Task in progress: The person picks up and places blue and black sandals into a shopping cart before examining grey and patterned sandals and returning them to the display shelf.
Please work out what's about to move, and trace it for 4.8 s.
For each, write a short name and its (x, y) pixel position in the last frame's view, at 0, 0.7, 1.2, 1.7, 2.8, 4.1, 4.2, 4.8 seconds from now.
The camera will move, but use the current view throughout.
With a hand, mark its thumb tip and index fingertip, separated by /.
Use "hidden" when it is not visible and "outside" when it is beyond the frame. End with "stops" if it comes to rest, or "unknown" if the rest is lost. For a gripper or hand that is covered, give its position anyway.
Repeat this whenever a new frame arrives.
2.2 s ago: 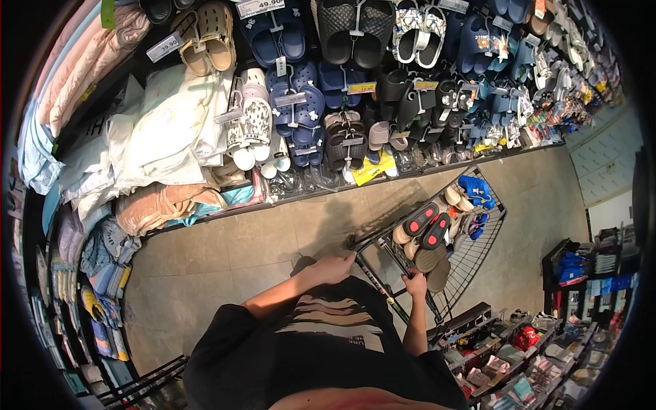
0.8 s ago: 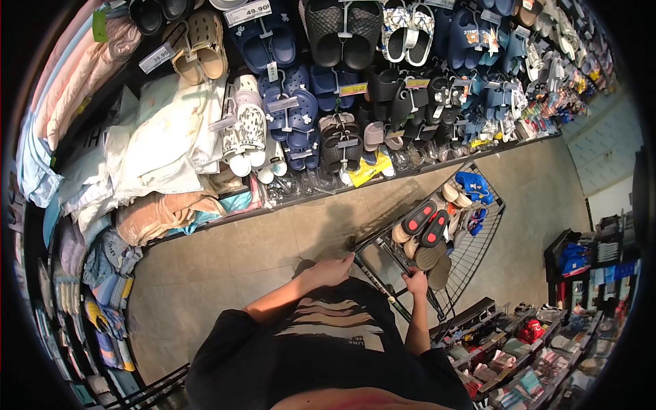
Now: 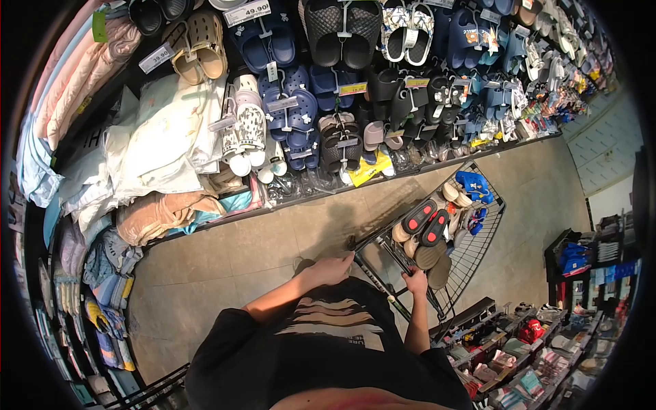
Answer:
metal wire shopping cart: (435, 241) (434, 240) (436, 239) (444, 244) (447, 237) (523, 225) (529, 225) (555, 212)
left hand: (348, 277)/(353, 252) (348, 276)/(353, 251) (347, 276)/(352, 251) (353, 273)/(362, 250) (374, 248)/(372, 240) (477, 207)/(480, 197) (489, 207)/(495, 199) (531, 202)/(528, 201)
right hand: (402, 274)/(410, 269) (402, 274)/(410, 268) (400, 274)/(411, 265) (416, 262)/(420, 261) (412, 253)/(415, 250) (505, 273)/(510, 274) (511, 270)/(515, 271) (545, 252)/(546, 252)

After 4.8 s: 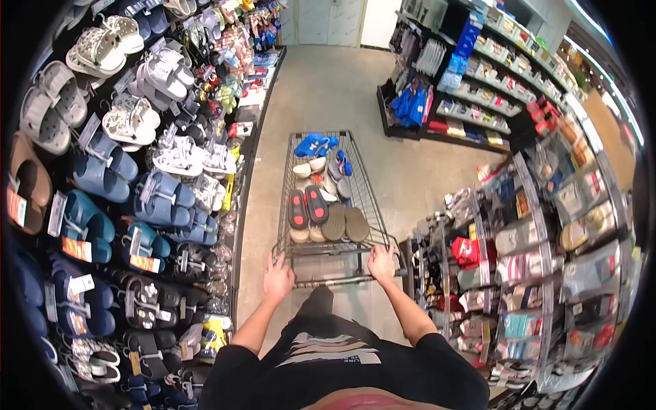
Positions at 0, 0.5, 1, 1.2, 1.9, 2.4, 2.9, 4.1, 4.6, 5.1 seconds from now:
metal wire shopping cart: (327, 210) (306, 117) (322, 71) (328, 62) (307, 41) (305, 31) (323, 15) (310, 7) (313, 2) (328, 0)
left hand: (290, 271)/(287, 269) (291, 207)/(288, 206) (297, 151)/(294, 151) (302, 131)/(298, 129) (310, 97)/(307, 81) (312, 80)/(308, 69) (314, 66)/(310, 57) (312, 40)/(313, 34) (317, 33)/(318, 32) (326, 26)/(330, 25)
right hand: (373, 255)/(374, 251) (368, 202)/(368, 198) (362, 141)/(363, 138) (363, 122)/(361, 118) (353, 83)/(350, 81) (346, 71)/(347, 71) (346, 55)/(346, 55) (339, 36)/(339, 36) (341, 29)/(341, 30) (329, 19)/(330, 18)

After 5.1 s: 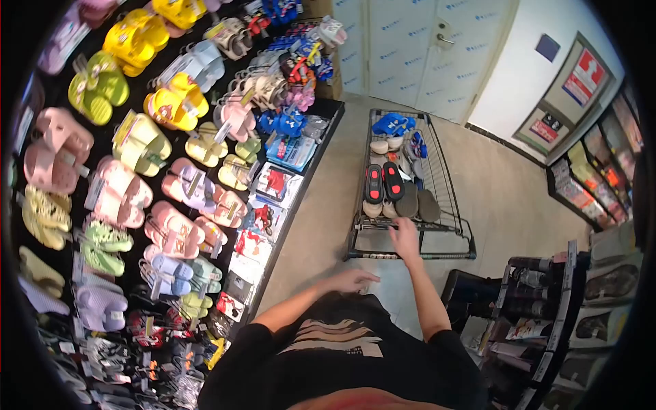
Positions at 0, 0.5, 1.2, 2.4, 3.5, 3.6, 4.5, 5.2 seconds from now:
metal wire shopping cart: (403, 184) (418, 144) (414, 115) (416, 98) stops
cream and brown cartoon clogs: (386, 145) (386, 145) (386, 145) (391, 105) (390, 46) (384, 36) (332, 35) (329, 40)
left hand: (360, 286)/(376, 281) (271, 290)/(276, 282) (299, 188)/(302, 185) (312, 113)/(310, 114) (350, 73)/(352, 73) (359, 61)/(361, 59) (320, 45)/(320, 46) (324, 50)/(324, 51)
right hand: (392, 229)/(397, 222) (392, 193)/(400, 186) (418, 152)/(423, 154) (402, 125)/(408, 130) (401, 68)/(398, 70) (395, 58)/(392, 60) (348, 44)/(344, 46) (345, 50)/(348, 49)

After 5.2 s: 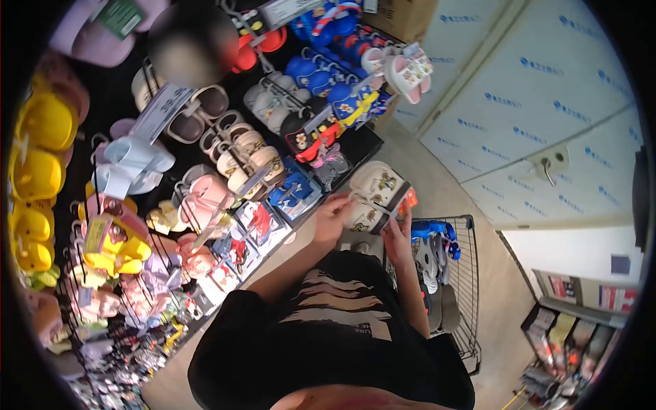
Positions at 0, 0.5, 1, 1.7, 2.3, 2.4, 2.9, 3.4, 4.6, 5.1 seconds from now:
cream and brown cartoon clogs: (373, 197) (351, 195) (268, 164) (193, 110) stops
black and red cartoon clogs: (409, 305) (409, 305) (409, 305) (409, 305) (409, 305) (409, 305) (409, 305) (410, 304) (412, 303) (465, 284)
left hand: (353, 205)/(354, 201) (321, 203)/(326, 201) (226, 205)/(212, 191) (240, 253)/(231, 244) (276, 246)/(281, 237) (282, 245)/(289, 236) (289, 265)/(290, 262) (311, 279)/(312, 273) (339, 268)/(339, 261) (423, 267)/(427, 263)
right hand: (392, 219)/(405, 202) (385, 221)/(383, 208) (298, 175)/(288, 162) (207, 115)/(194, 116) (306, 208)/(302, 197) (351, 219)/(352, 212) (424, 311)/(432, 306) (432, 318)/(438, 317) (429, 316)/(432, 318) (474, 289)/(477, 290)

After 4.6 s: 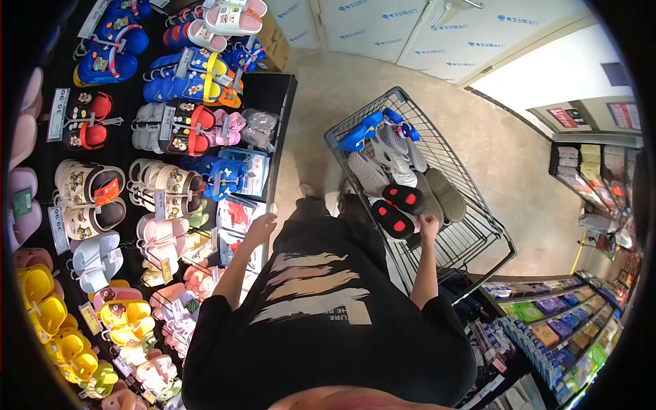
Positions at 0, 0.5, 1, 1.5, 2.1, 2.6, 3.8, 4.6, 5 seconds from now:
black and red cartoon clogs: (398, 210) (408, 170) (274, 147) (225, 158) (226, 158) (118, 133) (94, 120) stops
left hand: (276, 224)/(275, 217) (319, 183)/(321, 177) (265, 160)/(258, 154) (200, 176)/(199, 171) (196, 183)/(194, 177) (180, 229)/(176, 225) (224, 244)/(220, 237) (256, 242)/(255, 238) (266, 259)/(265, 252)
right hand: (419, 217)/(425, 216) (416, 172)/(422, 170) (282, 149)/(277, 140) (247, 150)/(239, 151) (233, 162)/(227, 153) (113, 137)/(109, 136) (287, 175)/(281, 159) (398, 205)/(400, 208) (407, 135)/(408, 134)

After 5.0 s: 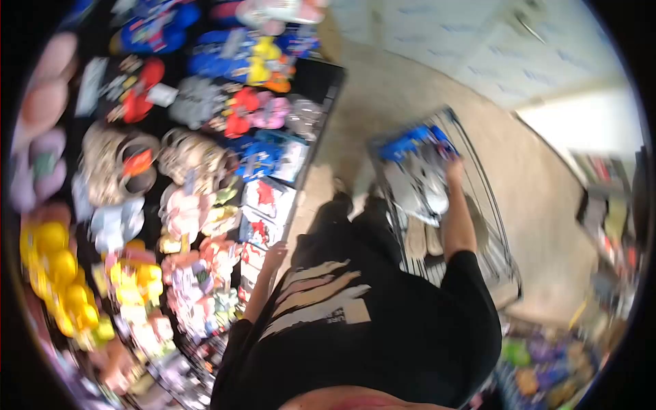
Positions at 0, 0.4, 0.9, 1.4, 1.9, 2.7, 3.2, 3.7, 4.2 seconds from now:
small blue clogs with red-trimmed straps: (443, 143) (436, 137) (420, 150) (266, 165) (235, 154) (218, 44) outside outside outside
left hand: (285, 251)/(286, 243) (289, 272)/(287, 264) (306, 184)/(308, 176) (280, 157)/(282, 150) (222, 157)/(226, 154) (203, 57)/(210, 55) (209, 31)/(199, 26) (219, 81)/(209, 76) (223, 100)/(216, 94)
right hand: (448, 157)/(449, 156) (439, 151)/(442, 147) (433, 152)/(436, 144) (261, 150)/(257, 137) (269, 142)/(268, 137) (243, 47)/(241, 39) outside outside outside

